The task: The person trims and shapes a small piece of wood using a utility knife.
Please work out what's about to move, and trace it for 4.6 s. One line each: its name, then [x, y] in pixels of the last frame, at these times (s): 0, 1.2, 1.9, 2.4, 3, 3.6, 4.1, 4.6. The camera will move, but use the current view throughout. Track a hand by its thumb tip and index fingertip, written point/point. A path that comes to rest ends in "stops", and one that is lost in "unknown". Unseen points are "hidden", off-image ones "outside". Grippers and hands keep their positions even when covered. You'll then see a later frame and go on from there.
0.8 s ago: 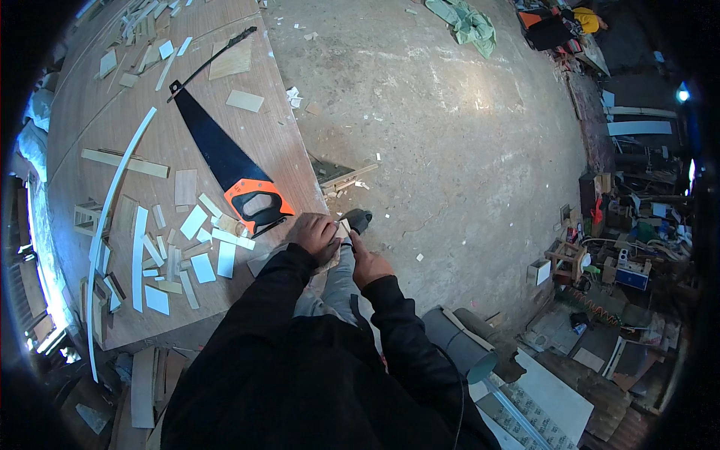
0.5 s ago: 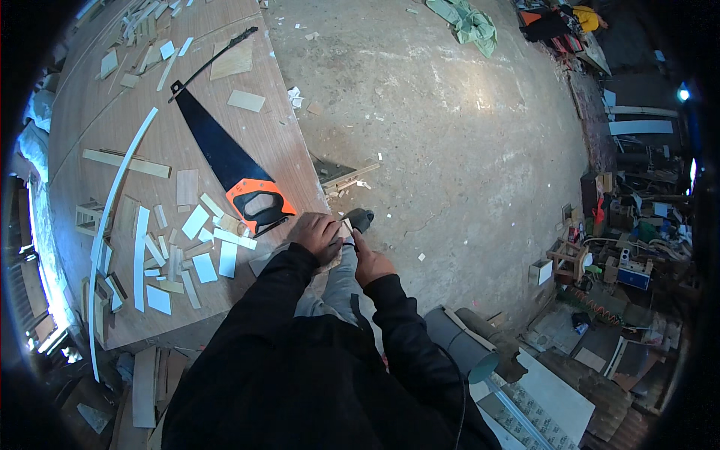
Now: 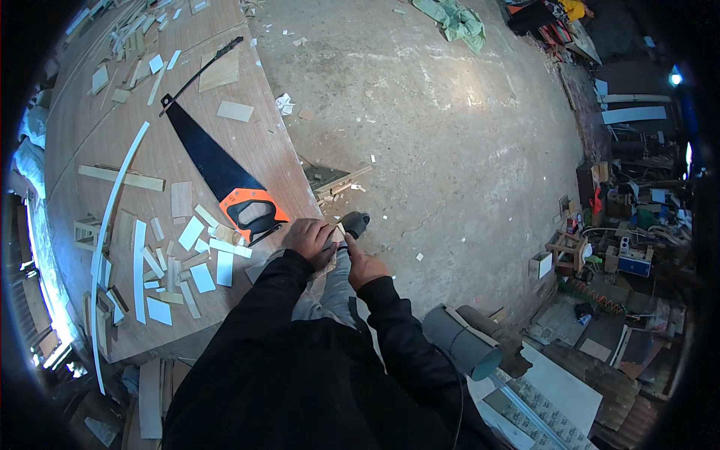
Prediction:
utility knife: [345, 237] hidden hidden [344, 234] [343, 236] [362, 279] [383, 295] [351, 248]
left hand: [336, 244]/[331, 227] [326, 232]/[328, 222] [328, 231]/[324, 226] [318, 212]/[312, 206] [311, 221]/[310, 209] [315, 221]/[313, 208] [318, 218]/[318, 211] [321, 220]/[319, 206]
right hand: [353, 260]/[349, 235] [332, 234]/[337, 228] [337, 247]/[339, 225] [346, 252]/[344, 225] [347, 265]/[347, 237] [360, 289]/[360, 266] [386, 310]/[389, 293] [355, 263]/[355, 238]

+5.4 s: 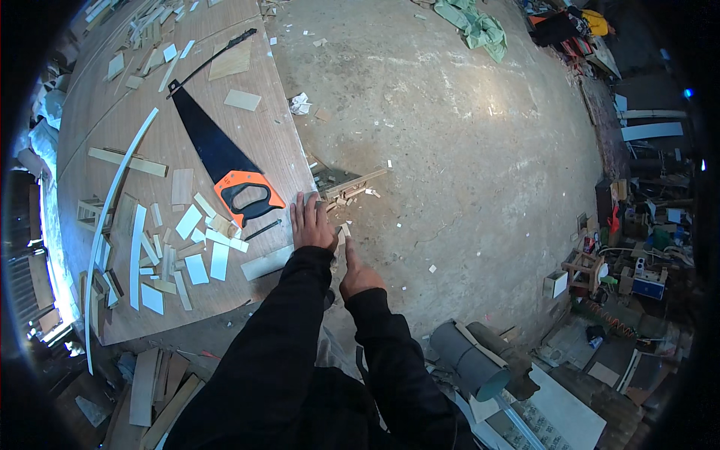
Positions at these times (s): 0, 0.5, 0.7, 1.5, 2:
utility knife: [347, 236] [355, 260] [356, 274] [403, 306] [386, 271]
left hand: [325, 223]/[325, 206] [323, 219]/[328, 206] [319, 219]/[325, 209] [340, 234]/[327, 206] [332, 236]/[333, 214]
right hand: [350, 270]/[351, 239] [358, 286]/[357, 255] [357, 295]/[356, 266] [399, 315]/[405, 302] [384, 285]/[390, 267]

